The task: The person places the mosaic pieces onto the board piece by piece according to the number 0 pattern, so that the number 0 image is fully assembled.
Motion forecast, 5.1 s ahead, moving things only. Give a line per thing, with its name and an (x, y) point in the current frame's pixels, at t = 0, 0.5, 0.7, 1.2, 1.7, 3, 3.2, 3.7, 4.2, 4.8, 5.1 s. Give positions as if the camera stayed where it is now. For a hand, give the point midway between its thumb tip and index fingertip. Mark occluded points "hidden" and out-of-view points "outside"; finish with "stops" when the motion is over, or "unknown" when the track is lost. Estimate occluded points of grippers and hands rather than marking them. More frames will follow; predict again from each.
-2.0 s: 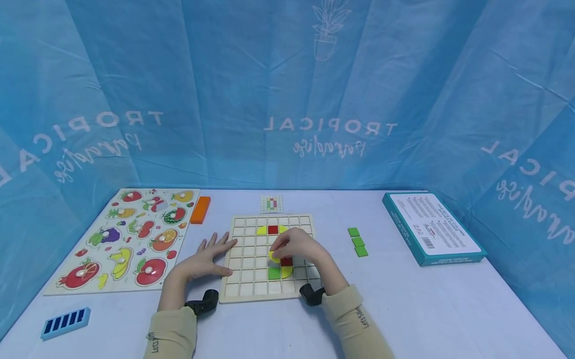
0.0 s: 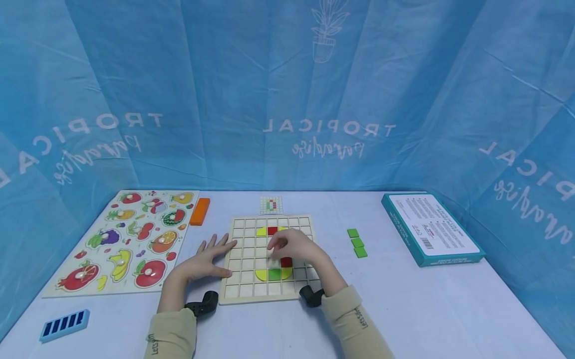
green square mosaic tile: (352, 233) (352, 233) (352, 233) hidden hidden (355, 237) (354, 236) (342, 231) (331, 230) (323, 229) (312, 228)
right hand: (264, 253) (287, 237) (295, 234) (310, 228) (326, 227) (346, 234) (345, 232) (337, 226) (325, 225) (318, 226) (307, 225)

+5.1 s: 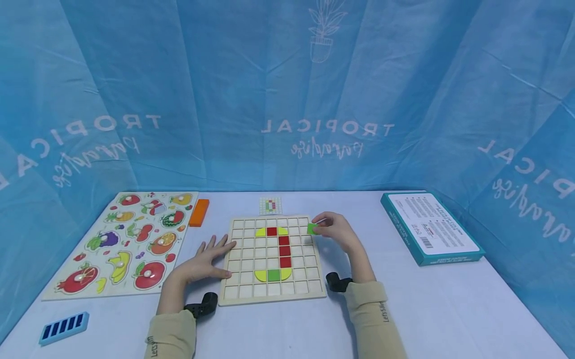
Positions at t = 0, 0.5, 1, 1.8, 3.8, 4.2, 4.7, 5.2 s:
green square mosaic tile: (312, 228) (293, 230) (275, 235) (260, 240) stops
right hand: (306, 225) (287, 226) (270, 231) (257, 237) (291, 226) (307, 226) (327, 228) (342, 233)

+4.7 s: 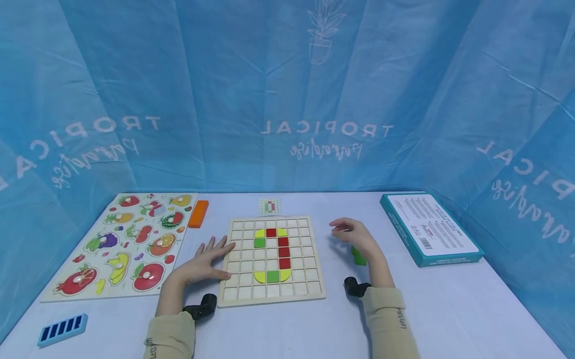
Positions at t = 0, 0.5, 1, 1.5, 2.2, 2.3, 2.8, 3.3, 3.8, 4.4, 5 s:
green square mosaic tile: (355, 250) (355, 250) (357, 249) (360, 249) (349, 234) (348, 233) (342, 230) (333, 229) (309, 226) (279, 233) (260, 249)
right hand: (326, 229) (342, 234) (349, 246) (348, 246) (344, 232) (344, 231) (336, 228) (328, 226) (303, 224) (273, 230) (255, 245)

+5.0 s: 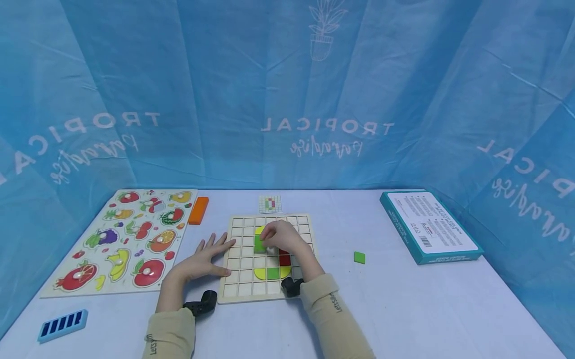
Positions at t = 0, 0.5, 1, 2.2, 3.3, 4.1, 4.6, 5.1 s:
green square mosaic tile: (359, 257) (359, 257) (359, 257) (359, 257) (359, 257) (359, 250) (341, 238) (322, 236)
right hand: (255, 242) (256, 246) (258, 242) (307, 233) (345, 247) (350, 247) (336, 236) (316, 233)

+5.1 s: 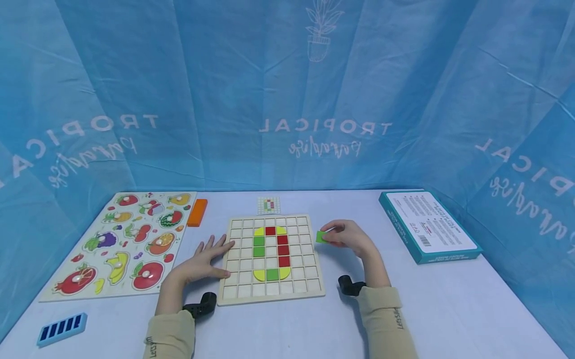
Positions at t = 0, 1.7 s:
green square mosaic tile: (321, 236) (259, 262)
right hand: (316, 234) (255, 257)

